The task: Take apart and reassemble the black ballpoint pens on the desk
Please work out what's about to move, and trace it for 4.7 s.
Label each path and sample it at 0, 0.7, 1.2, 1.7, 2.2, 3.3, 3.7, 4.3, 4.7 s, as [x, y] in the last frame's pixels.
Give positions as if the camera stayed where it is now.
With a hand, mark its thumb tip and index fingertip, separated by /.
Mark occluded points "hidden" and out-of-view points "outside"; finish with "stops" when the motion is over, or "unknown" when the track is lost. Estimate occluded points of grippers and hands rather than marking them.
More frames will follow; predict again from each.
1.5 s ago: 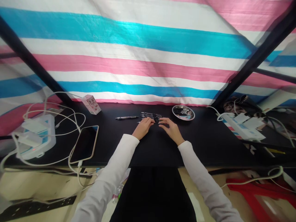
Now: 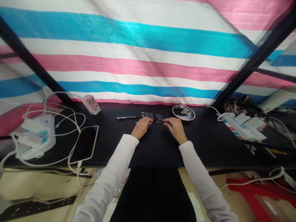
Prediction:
black ballpoint pen: [150, 121] [150, 122] [154, 125] [155, 127] [156, 127] [156, 127] [153, 119] [153, 122] [153, 123]
left hand: [151, 123]/[153, 122] [151, 122]/[153, 122] [156, 127]/[157, 124] [157, 129]/[157, 128] [157, 128]/[156, 129] [157, 128]/[156, 132] [147, 114]/[148, 113] [150, 104]/[147, 113] [151, 106]/[153, 108]
right hand: [164, 123]/[164, 122] [165, 123]/[164, 122] [160, 126]/[159, 125] [159, 127]/[159, 126] [160, 129]/[161, 126] [161, 127]/[161, 128] [164, 122]/[162, 123] [163, 123]/[160, 128] [162, 123]/[159, 128]

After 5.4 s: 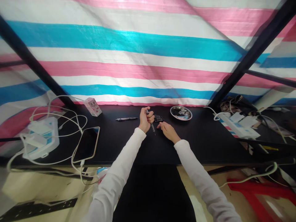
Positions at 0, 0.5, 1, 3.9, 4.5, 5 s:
black ballpoint pen: [151, 123] [140, 123] [128, 126] [126, 117] stops
left hand: [148, 107]/[149, 110] [136, 108]/[136, 113] [125, 124]/[123, 121] unknown
right hand: [160, 123]/[158, 129] [161, 123]/[158, 129] [161, 124]/[158, 129] [184, 120]/[183, 119] [183, 116]/[180, 114] [161, 121]/[158, 119]

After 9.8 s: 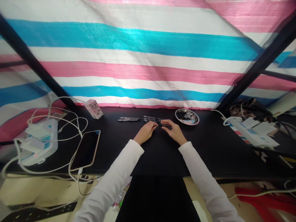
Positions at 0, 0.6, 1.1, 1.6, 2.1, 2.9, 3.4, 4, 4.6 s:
left hand: [156, 127]/[158, 127] [151, 123]/[153, 123] [150, 124]/[152, 124] [151, 125]/[153, 124] [156, 129]/[158, 128] [155, 129]/[158, 128] [155, 129]/[157, 128] [155, 129]/[157, 129] [146, 117]/[143, 115]
right hand: [163, 127]/[162, 122] [163, 130]/[163, 125] [169, 123]/[167, 121] [167, 124]/[165, 123] [161, 128]/[159, 127] [161, 130]/[162, 127] [161, 130]/[162, 127] [163, 130]/[163, 130] [159, 128]/[160, 127]

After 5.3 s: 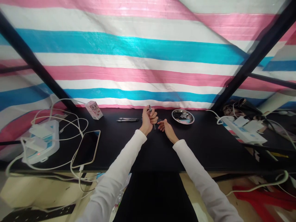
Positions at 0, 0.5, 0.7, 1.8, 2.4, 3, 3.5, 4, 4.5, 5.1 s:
black ballpoint pen: [153, 120] [152, 121] [151, 121] [125, 126] [126, 123] stops
left hand: [150, 105]/[150, 115] [151, 107]/[150, 115] [150, 107]/[149, 114] [123, 123]/[116, 121] [128, 123]/[128, 121] [129, 123]/[130, 116] [135, 122]/[135, 117] [154, 125]/[157, 123] [155, 127]/[155, 126] [153, 124]/[154, 124]
right hand: [166, 119]/[158, 124] [165, 120]/[158, 125] [165, 120]/[158, 125] [164, 120]/[158, 125] [186, 120]/[183, 120] [179, 122]/[179, 121] [180, 120]/[180, 120] [161, 119]/[161, 118] [163, 123]/[160, 123] [158, 115]/[155, 115]

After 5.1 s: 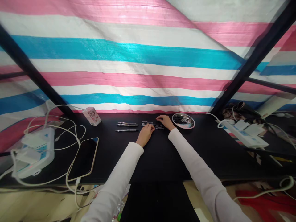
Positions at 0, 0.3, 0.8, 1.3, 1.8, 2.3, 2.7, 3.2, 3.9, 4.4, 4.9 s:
right hand: [158, 120]/[156, 120] [160, 122]/[158, 121] [161, 123]/[159, 123] [163, 126]/[159, 128] [158, 127]/[157, 127] [158, 128]/[157, 128] [160, 125]/[159, 125] [161, 128]/[160, 124] [161, 129]/[158, 125] [160, 130]/[156, 126] [158, 132]/[155, 128]

